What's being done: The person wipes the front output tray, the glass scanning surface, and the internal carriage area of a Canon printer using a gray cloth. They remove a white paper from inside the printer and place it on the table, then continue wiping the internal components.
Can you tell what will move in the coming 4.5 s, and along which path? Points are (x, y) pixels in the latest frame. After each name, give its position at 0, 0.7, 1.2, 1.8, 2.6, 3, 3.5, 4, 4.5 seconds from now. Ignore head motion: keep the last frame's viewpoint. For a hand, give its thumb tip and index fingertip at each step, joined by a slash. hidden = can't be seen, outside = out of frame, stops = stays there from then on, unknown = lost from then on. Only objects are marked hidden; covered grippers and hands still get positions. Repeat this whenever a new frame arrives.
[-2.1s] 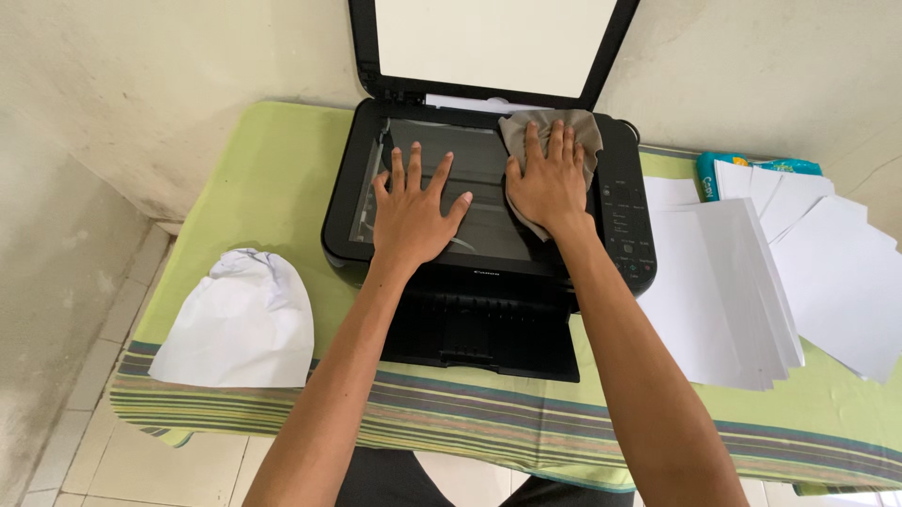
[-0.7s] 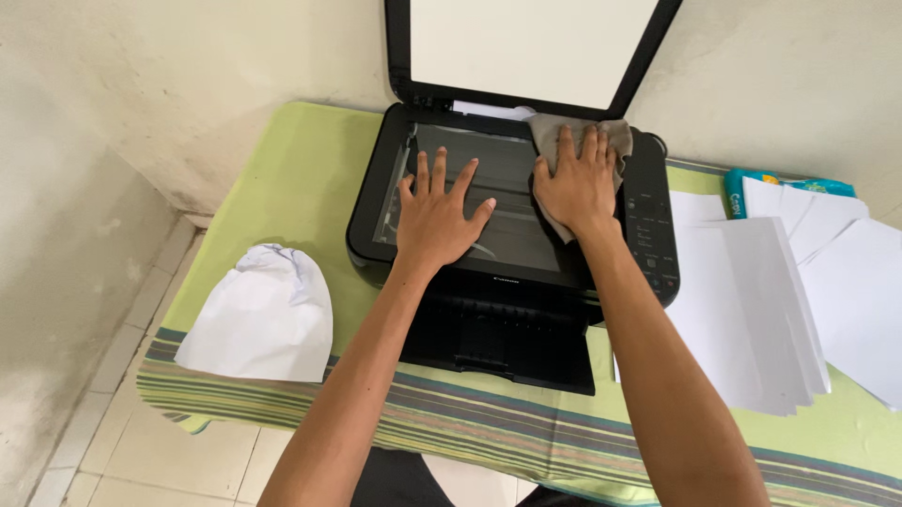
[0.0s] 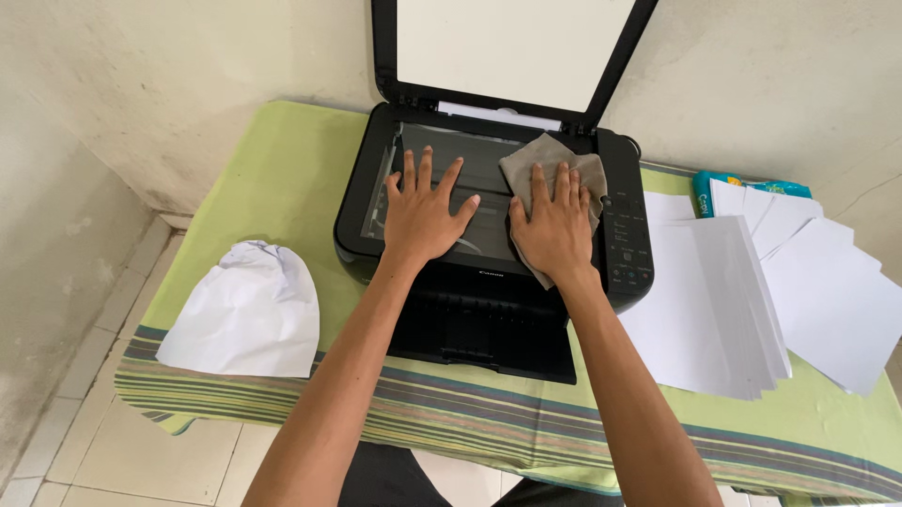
gray cloth: (554, 194) (559, 164) (560, 184) (562, 210) (562, 175) (557, 198) (558, 168) (556, 181) (549, 192)
right hand: (516, 201)/(541, 166) (524, 160)/(566, 130) (522, 188)/(560, 157) (521, 200)/(571, 176) (528, 169)/(569, 141) (523, 195)/(562, 164) (525, 167)/(567, 137) (522, 178)/(562, 149) (516, 190)/(552, 156)

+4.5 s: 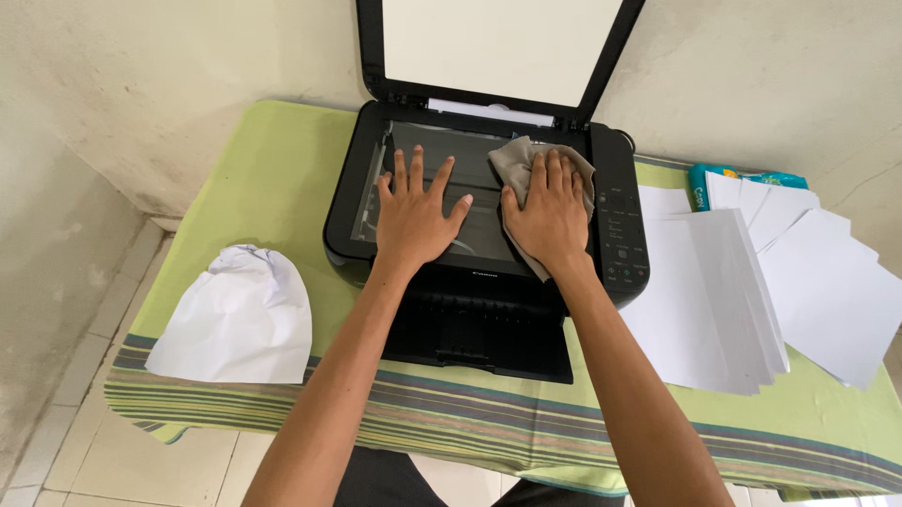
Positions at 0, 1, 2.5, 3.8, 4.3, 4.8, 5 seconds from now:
gray cloth: (543, 190) (551, 180) (485, 156) (470, 160) (535, 192) (489, 157) (461, 160)
left hand: (466, 200)/(447, 160) (454, 193)/(444, 161) (397, 184)/(388, 154) stops
right hand: (509, 189)/(545, 154) (524, 177)/(549, 145) (453, 164)/(464, 137) (439, 163)/(445, 136) (507, 194)/(508, 161) (459, 161)/(466, 135) (431, 161)/(436, 135)

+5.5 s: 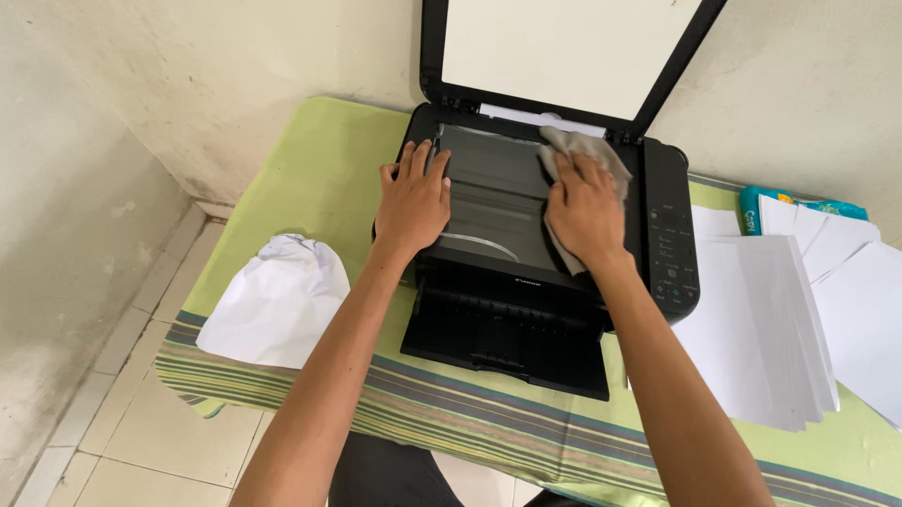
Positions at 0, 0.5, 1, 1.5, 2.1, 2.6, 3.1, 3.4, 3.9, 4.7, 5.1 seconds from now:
gray cloth: (584, 183) (524, 166) (543, 176) (572, 188) (526, 167) (596, 202) (534, 170) (555, 188) (591, 186) (581, 219) (558, 174)
right hand: (561, 188)/(562, 159) (495, 163)/(499, 139) (523, 178)/(519, 152) (544, 188)/(544, 162) (499, 169)/(498, 144) (570, 201)/(569, 174) (495, 171)/(511, 140) (519, 193)/(524, 157) (556, 184)/(574, 158) (541, 221)/(555, 182) (517, 176)/(540, 146)

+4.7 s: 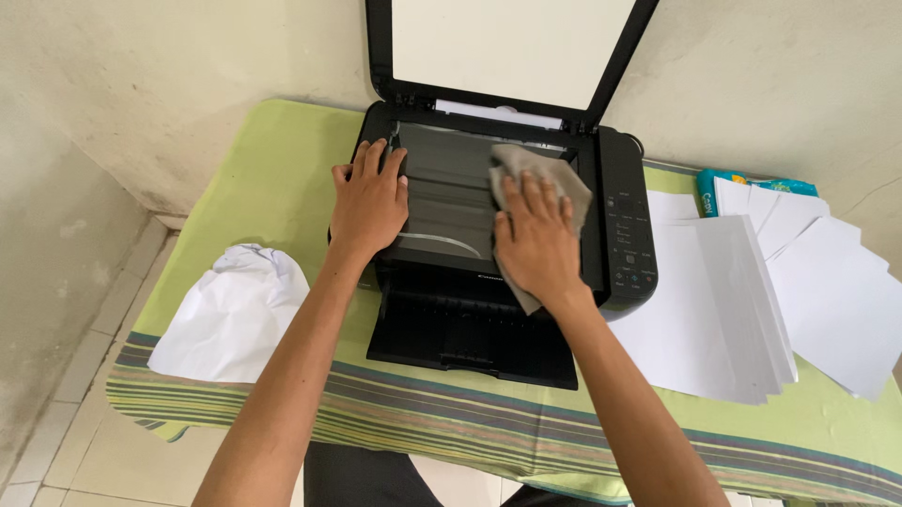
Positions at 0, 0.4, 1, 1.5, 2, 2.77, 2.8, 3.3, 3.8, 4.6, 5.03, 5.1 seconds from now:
gray cloth: (540, 208) (516, 165) (472, 171) (502, 225) (397, 221) (402, 159) (402, 159) (381, 220) (397, 160) (383, 206) (399, 150) (403, 143)
left hand: (401, 179)/(398, 152) (400, 179)/(395, 152) (378, 185)/(384, 147) (347, 187)/(367, 156) (330, 239)/(325, 205) (327, 240)/(326, 205) (325, 238)/(325, 204) stops
right hand: (501, 213)/(512, 173) (476, 170)/(497, 138) (441, 176)/(440, 144) (475, 244)/(473, 208) (369, 244)/(368, 200) (363, 159)/(387, 129) (363, 161)/(388, 131) (358, 228)/(360, 175) (371, 165)/(378, 126) (357, 220)/(366, 177) (374, 157)/(383, 120) (376, 150)/(386, 112)

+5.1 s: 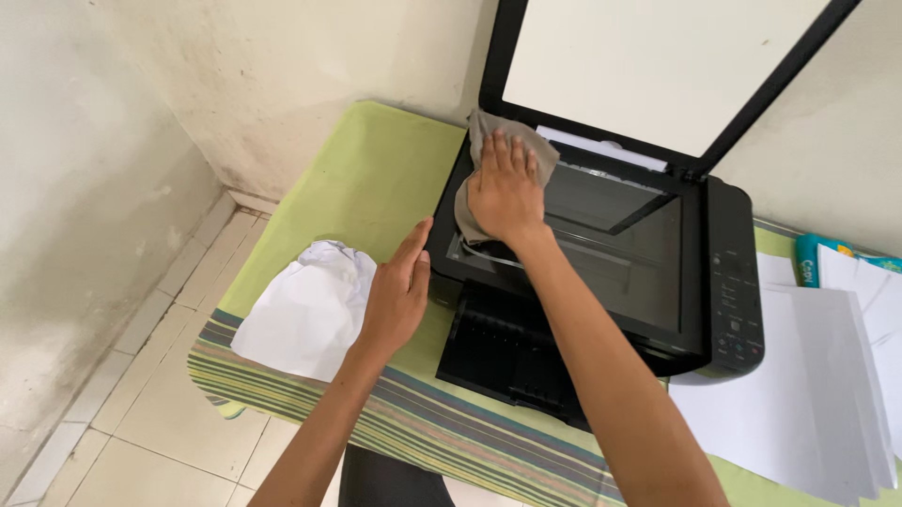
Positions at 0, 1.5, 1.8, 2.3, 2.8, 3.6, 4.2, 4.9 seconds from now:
gray cloth: (506, 169) (668, 285) (664, 244) (663, 215) (655, 266) (664, 314) (662, 319) (683, 313)
black Canon printer's scanner unit: (575, 232) (575, 232) (575, 232) (575, 232) (575, 232) (590, 238) (590, 233) (599, 231)
left hand: (425, 255)/(429, 220) (582, 253)/(588, 222) (582, 253)/(587, 221) (581, 255)/(588, 222) (581, 255)/(589, 221) (572, 298)/(575, 278) (536, 307)/(551, 279) (546, 292)/(560, 265)
right hand: (479, 173)/(494, 136) (647, 296)/(666, 255) (638, 249)/(662, 213) (639, 212)/(654, 179) (631, 270)/(644, 230) (612, 351)/(637, 295) (644, 349)/(641, 312) (674, 344)/(665, 306)

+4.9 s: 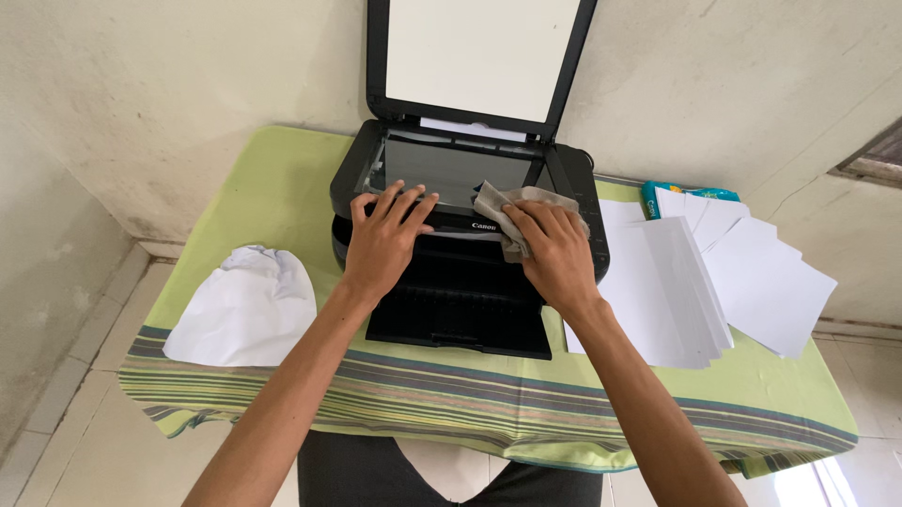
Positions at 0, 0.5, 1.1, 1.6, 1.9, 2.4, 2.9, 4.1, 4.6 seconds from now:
gray cloth: (524, 214) (532, 202) (542, 192) (546, 181) (541, 180) (544, 180) (560, 194) (522, 323) (518, 338)
black Canon printer's scanner unit: (458, 169) (461, 159) (462, 154) stops
torn crumpled white paper: (462, 237) (462, 237) (462, 237) (462, 237) (462, 237) (462, 237) (462, 237) (437, 260) (442, 265)
left hand: (428, 224)/(432, 198) (426, 202)/(438, 178) (434, 186)/(442, 158) (441, 167)/(448, 139) (439, 168)/(446, 140) (438, 171)/(447, 141) (411, 205)/(430, 179) (354, 287)/(382, 275) (376, 278)/(367, 253)
right hand: (527, 242)/(508, 210) (536, 230)/(511, 187) (564, 223)/(530, 170) (565, 203)/(534, 157) (564, 204)/(532, 156) (561, 210)/(533, 156) (569, 241)/(555, 200) (498, 274)/(502, 261) (505, 286)/(510, 261)

